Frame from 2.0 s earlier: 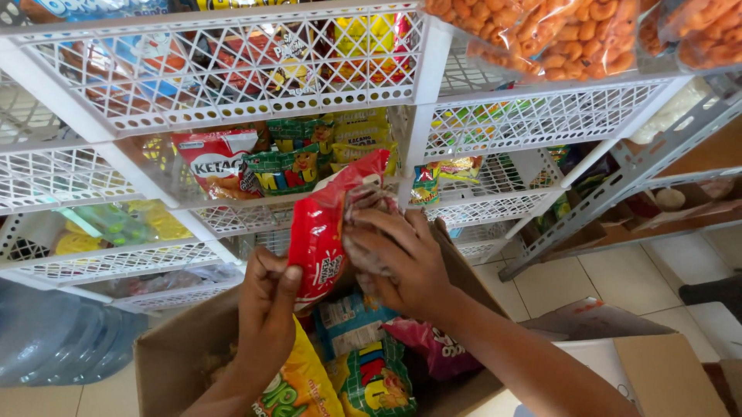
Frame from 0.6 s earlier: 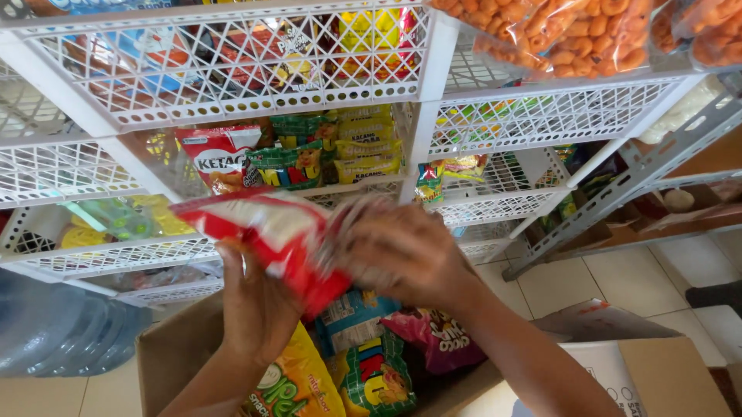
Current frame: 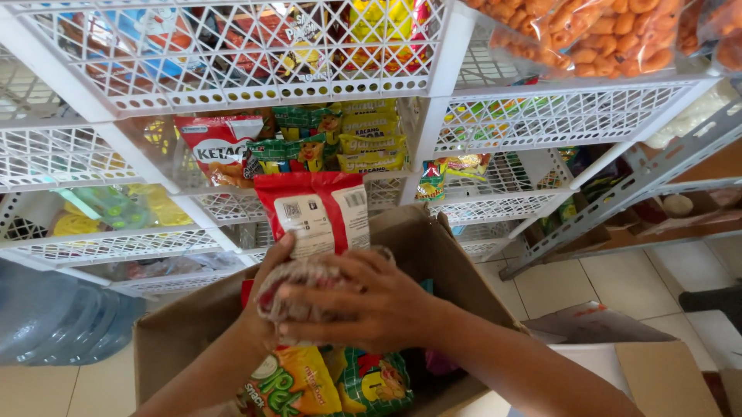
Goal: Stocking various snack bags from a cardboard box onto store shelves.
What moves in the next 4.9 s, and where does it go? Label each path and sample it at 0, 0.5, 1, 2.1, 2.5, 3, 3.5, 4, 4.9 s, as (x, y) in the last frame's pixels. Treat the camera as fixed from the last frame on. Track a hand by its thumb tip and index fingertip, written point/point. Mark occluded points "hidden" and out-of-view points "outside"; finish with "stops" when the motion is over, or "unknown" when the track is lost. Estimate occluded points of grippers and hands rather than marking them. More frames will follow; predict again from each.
red Ketagi snack bag: (319, 232) (314, 250) (321, 295) (322, 203) (345, 258) (346, 249) (317, 220) (305, 203) (357, 280)
checkered wiping cloth: (304, 292) (336, 256) (366, 239) (408, 252) (418, 254) (345, 247) (314, 299) (363, 245) (442, 270)
left hand: (286, 235)/(341, 244) (298, 241)/(346, 242) (298, 256)/(342, 253) (251, 221)/(278, 209) (342, 304)/(331, 208) (347, 289)/(332, 220) (284, 216)/(295, 204) (269, 215)/(291, 183) (338, 277)/(361, 243)
right hand: (329, 327)/(293, 316) (336, 313)/(307, 272) (375, 285)/(350, 240) (394, 237)/(389, 209) (403, 241)/(387, 206) (346, 270)/(323, 251) (335, 322)/(301, 306) (370, 263)/(344, 247) (410, 269)/(397, 242)

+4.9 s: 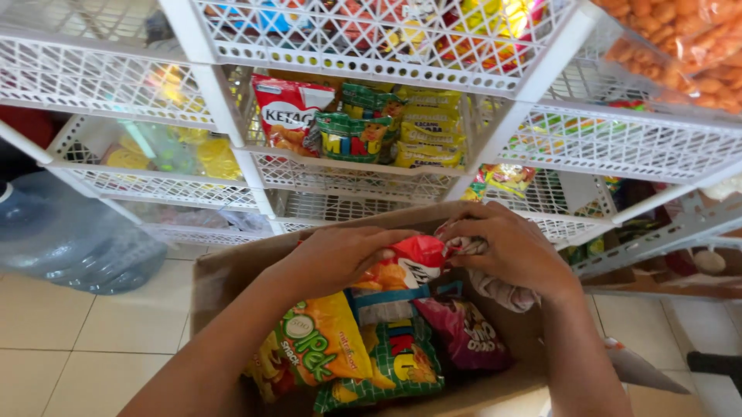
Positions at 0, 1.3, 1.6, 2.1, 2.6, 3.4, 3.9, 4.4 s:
red Ketagi snack bag: (400, 264) (301, 135) (288, 124) (290, 125) (272, 124) (274, 122) (285, 113) (270, 113)
checkered wiping cloth: (487, 272) (394, 109) (385, 98) (377, 100) (366, 114) (348, 128) (338, 145) (325, 129)
left hand: (384, 258)/(411, 229) (208, 134)/(208, 113) (258, 151)/(240, 124) (286, 162)/(252, 106) (272, 165)/(261, 128) (256, 169)/(256, 133) (265, 183)/(260, 141) (256, 175)/(259, 129)
right hand: (453, 265)/(445, 236) (354, 124)/(344, 109) (338, 110)/(327, 93) (327, 110)/(319, 95) (305, 114)/(279, 99) (286, 106)/(271, 77) (279, 150)/(280, 143) (284, 146)/(276, 138)

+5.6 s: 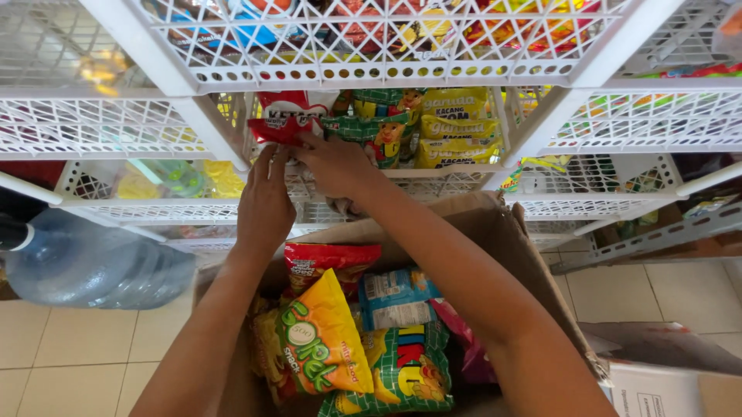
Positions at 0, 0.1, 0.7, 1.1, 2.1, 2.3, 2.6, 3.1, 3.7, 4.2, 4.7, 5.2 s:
red Ketagi snack bag: (281, 132) (274, 132) (316, 147) stops
checkered wiping cloth: (342, 199) (339, 199) (479, 275) (564, 362) (464, 281) (483, 212) (406, 303) (494, 318) (501, 324) (487, 282) (433, 309) (480, 267)
green Miku snack bag: (398, 368) (398, 368) (398, 368) (443, 394) (407, 281) (379, 256) (367, 208) (405, 270) (404, 238) (373, 227) (367, 216) (370, 222)
left hand: (275, 195)/(280, 150) (277, 195)/(278, 148) (385, 209)/(408, 188) (450, 375)/(487, 357) (435, 279)/(413, 188) (402, 249)/(366, 173) (361, 227)/(335, 174) (392, 246)/(370, 173) (435, 316)/(410, 227) (387, 277)/(380, 225) (365, 272)/(381, 226) (362, 252)/(379, 223)
right hand: (318, 176)/(291, 153) (319, 172)/(287, 149) (465, 272)/(468, 245) (522, 333)/(511, 307) (440, 296)/(454, 256) (441, 217)/(472, 165) (391, 324)/(389, 299) (463, 263)/(440, 212) (468, 331)/(523, 302) (469, 328)/(485, 259) (416, 357)/(409, 360) (462, 309)/(484, 260)

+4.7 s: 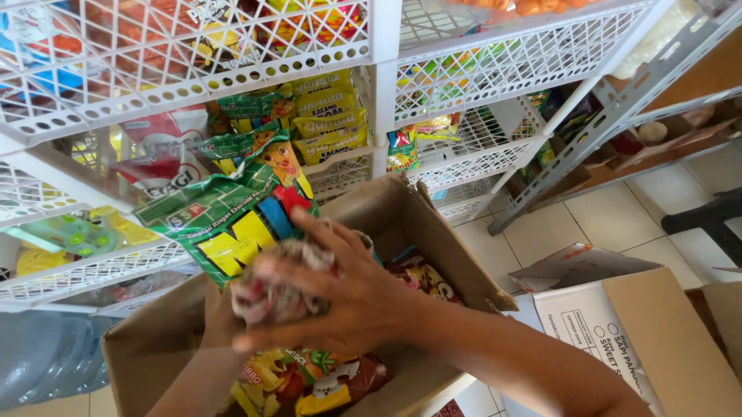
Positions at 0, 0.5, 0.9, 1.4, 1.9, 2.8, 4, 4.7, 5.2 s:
checkered wiping cloth: (284, 284) (318, 236) (318, 224) (341, 248) (323, 230) (375, 229) (484, 289) (525, 138) (501, 132)
green Miku snack bag: (246, 226) (249, 231) (218, 232) (268, 233) (283, 265) (291, 232) (424, 293) (480, 129) (448, 133)
left hand: (243, 275)/(266, 232) (235, 257)/(264, 230) (188, 266)/(233, 218) (263, 256)/(258, 220) (268, 262)/(292, 247) (256, 247)/(232, 211) (415, 365)/(377, 272) (384, 317)/(382, 279) (353, 311)/(358, 293)
right hand: (285, 333)/(254, 332) (318, 278)/(316, 228) (321, 250)/(297, 220) (335, 266)/(308, 244) (315, 267)/(285, 258) (355, 213)/(360, 159) (480, 321)/(477, 289) (500, 149)/(492, 139) (467, 117)/(469, 106)

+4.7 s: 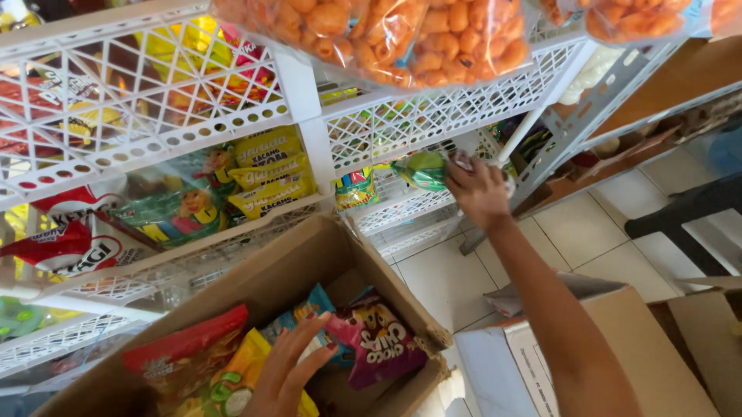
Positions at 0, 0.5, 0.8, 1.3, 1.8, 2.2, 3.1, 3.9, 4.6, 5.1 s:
checkered wiping cloth: (478, 171) (459, 160) (448, 169) (445, 166) (385, 257) (366, 290) (240, 297) (213, 297) (210, 396) (302, 291)
green Miku snack bag: (427, 171) (403, 168) (396, 185) (389, 179) stops
yellow Gopek snack bag: (238, 388) (238, 388) (238, 388) (238, 388) (238, 388) outside outside (214, 367) (171, 323) (149, 327)
left hand: (331, 390)/(330, 344) (306, 374)/(310, 354) (316, 382)/(319, 358) (299, 382)/(304, 353) (266, 361)/(266, 322) (243, 377)/(255, 343) (249, 405)/(249, 350) (120, 344)/(156, 293) (43, 367)/(102, 306) (19, 369)/(77, 310)
right hand: (455, 182)/(445, 174) (424, 147)/(426, 136) (411, 151)/(418, 143) (433, 162)/(434, 142) (384, 263)/(357, 240) (318, 332)/(321, 323) (244, 314)/(222, 290) (209, 350)/(175, 324) (231, 412)/outside (288, 295)/(285, 237)

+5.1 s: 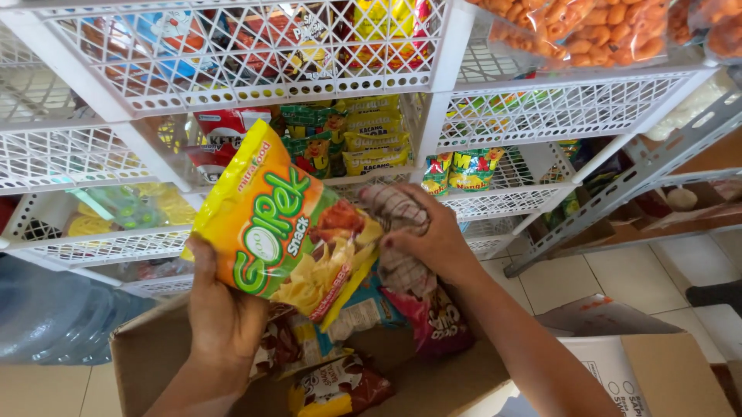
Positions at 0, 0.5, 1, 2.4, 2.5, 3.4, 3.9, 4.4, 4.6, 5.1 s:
checkered wiping cloth: (400, 237) (418, 236) (377, 338) (406, 239) (407, 260) (386, 326) (404, 290) (379, 328) (403, 261) (444, 260)
yellow Gopek snack bag: (284, 232) (308, 162) (318, 272) (326, 276) (309, 255) (313, 245) (304, 269) (343, 300) (320, 288) (334, 331)
left hand: (192, 237)/(227, 208) (230, 249)/(216, 215) (269, 299)/(321, 286) (319, 316)/(331, 285) (304, 308)/(320, 276) (359, 327)/(248, 218) (270, 313)/(271, 233) (309, 361)/(339, 274) (291, 310)/(335, 278) (281, 312)/(335, 293)
right hand: (387, 238)/(394, 188) (396, 241)/(403, 208) (360, 356)/(355, 329) (398, 220)/(396, 190) (393, 222)/(389, 198) (371, 345)/(367, 303) (396, 274)/(387, 231) (364, 351)/(366, 329) (393, 265)/(392, 228) (423, 259)/(406, 207)

